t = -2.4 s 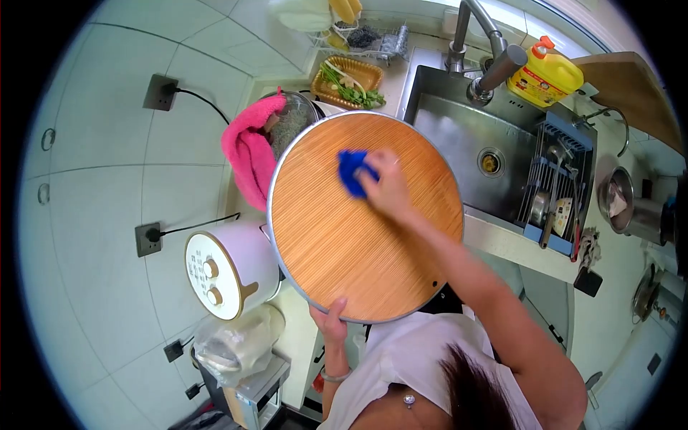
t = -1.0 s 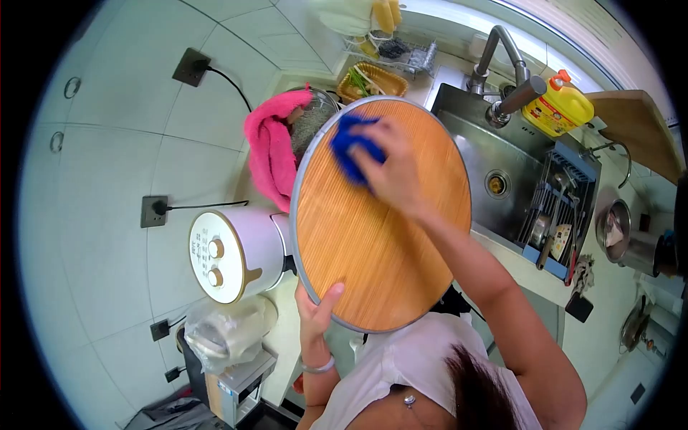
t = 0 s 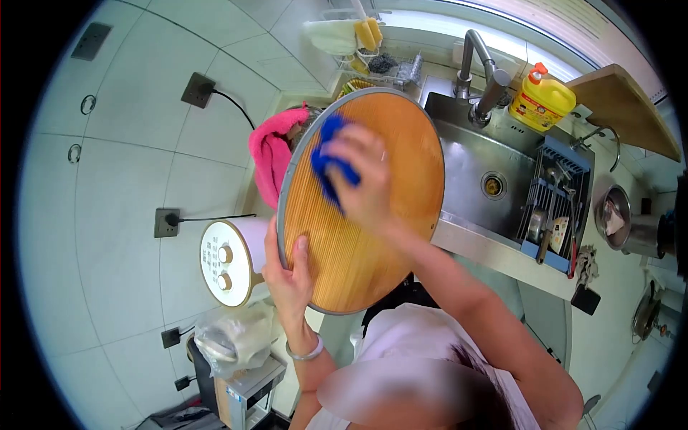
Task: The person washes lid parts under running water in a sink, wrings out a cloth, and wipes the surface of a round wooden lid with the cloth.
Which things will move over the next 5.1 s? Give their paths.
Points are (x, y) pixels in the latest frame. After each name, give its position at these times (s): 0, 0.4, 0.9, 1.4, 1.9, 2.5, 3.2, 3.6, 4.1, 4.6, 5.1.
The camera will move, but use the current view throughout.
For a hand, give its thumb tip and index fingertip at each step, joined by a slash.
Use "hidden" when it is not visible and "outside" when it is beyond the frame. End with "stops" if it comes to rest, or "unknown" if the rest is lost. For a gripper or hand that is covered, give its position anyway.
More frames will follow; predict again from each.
blue cloth: (333, 160) (329, 149) (348, 122) (363, 182) (376, 201) (363, 151) (343, 95) (358, 110) (376, 151) (346, 222) (330, 249)
left hand: (299, 238)/(275, 214) (301, 242)/(276, 221) (298, 243)/(278, 223) (300, 237)/(282, 219) (302, 238)/(284, 220) (303, 237)/(287, 223) (308, 246)/(290, 227) (302, 247)/(288, 232) (300, 242)/(288, 230) (301, 234)/(291, 224) (289, 243)/(297, 234)
right hand: (331, 169)/(331, 150) (326, 154)/(327, 138) (348, 136)/(348, 115) (362, 197)/(358, 180) (373, 207)/(371, 194) (362, 168)/(360, 148) (341, 98)/(342, 83) (354, 112)/(360, 96) (375, 162)/(377, 146) (355, 241)/(345, 222) (334, 272)/(324, 255)

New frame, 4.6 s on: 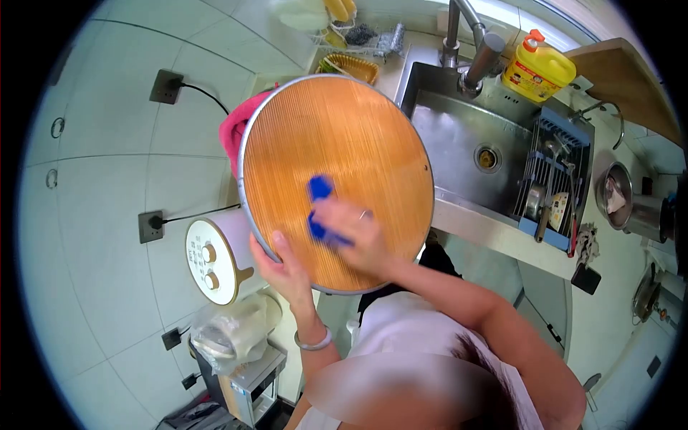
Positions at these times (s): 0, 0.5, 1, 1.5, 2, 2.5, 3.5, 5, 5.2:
round wooden board with gray rim: (337, 184) (338, 185) (336, 183) (340, 195) (329, 193) (325, 192) (326, 190) (356, 212) (356, 211)
blue cloth: (325, 213) (308, 245) (288, 222) (293, 209) (384, 212) (372, 230) (369, 87) (343, 199) (335, 222)
left hand: (275, 232)/(265, 220) (264, 242)/(273, 230) (264, 247)/(269, 227) (272, 256)/(276, 236) (264, 260)/(270, 248) (260, 261)/(266, 253) (289, 272)/(265, 256) (296, 242)/(287, 228) (299, 241)/(291, 228)
right hand: (336, 232)/(323, 214) (315, 269)/(301, 253) (304, 237)/(289, 222) (303, 233)/(288, 214) (389, 227)/(385, 208) (381, 244)/(371, 228) (370, 69)/(373, 64) (364, 201)/(355, 173) (364, 223)/(358, 190)

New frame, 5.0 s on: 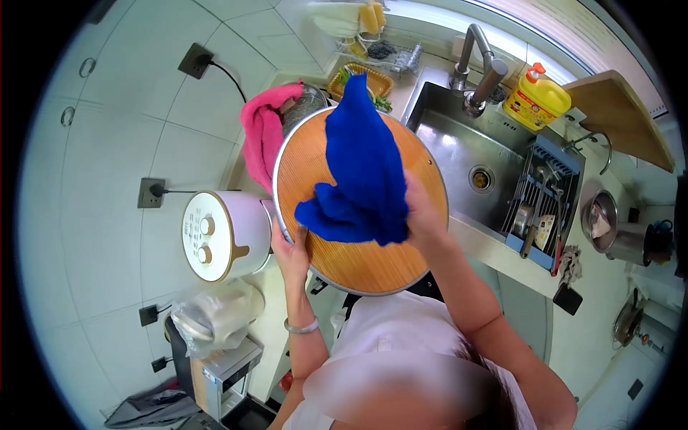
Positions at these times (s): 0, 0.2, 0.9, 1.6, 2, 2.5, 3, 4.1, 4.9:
round wooden board with gray rim: (361, 200) (361, 199) (353, 200) (352, 186) (351, 187) (353, 179) (347, 179) (356, 182) (342, 179)
blue cloth: (358, 177) (341, 206) (330, 198) (340, 211) (358, 177) (337, 61) (381, 83) (394, 181) (383, 218)
left hand: (302, 220)/(294, 207) (303, 220)/(297, 208) (294, 226)/(282, 210) (296, 226)/(278, 207) (293, 229)/(276, 212) (303, 238)/(277, 217) (299, 242)/(275, 223) (299, 232)/(280, 216) (294, 231)/(276, 217)
right hand: (377, 180)/(371, 157) (367, 212)/(367, 179) (349, 220)/(336, 215) (357, 231)/(346, 228) (372, 208)/(362, 199) (340, 82)/(336, 65) (372, 100)/(374, 88) (403, 188)/(398, 169) (393, 236)/(384, 212)

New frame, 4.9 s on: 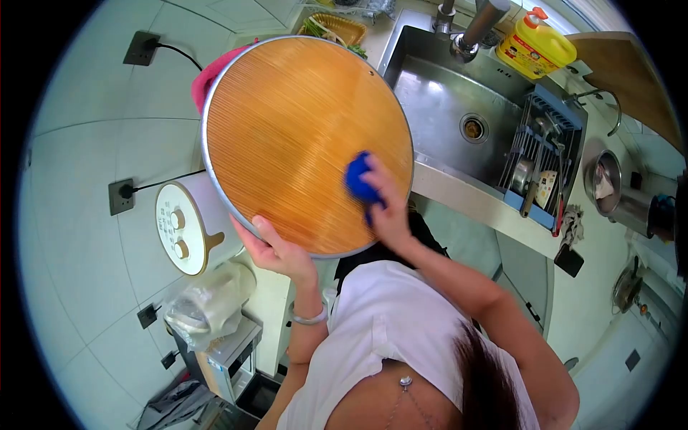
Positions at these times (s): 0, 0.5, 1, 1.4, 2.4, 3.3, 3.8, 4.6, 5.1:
round wooden board with gray rim: (307, 147) (303, 150) (306, 156) (318, 151) (329, 136) (319, 152) (332, 150) (334, 153) (331, 166)
blue cloth: (363, 184) (367, 194) (351, 157) (269, 153) (247, 213) (191, 136) (362, 180) (394, 173) (340, 195)
left hand: (257, 219)/(237, 204) (251, 225)/(231, 209) (252, 228)/(232, 213) (265, 221)/(238, 205) (277, 225)/(256, 205) (264, 222)/(271, 185) (286, 223)/(282, 195) (293, 243)/(294, 208) (289, 245)/(303, 208)
right hand: (377, 203)/(363, 178) (383, 217)/(365, 192) (363, 172)/(349, 153) (297, 163)/(269, 146) (264, 223)/(252, 220) (231, 142)/(179, 136) (373, 198)/(363, 169) (396, 189)/(391, 162) (361, 213)/(343, 185)

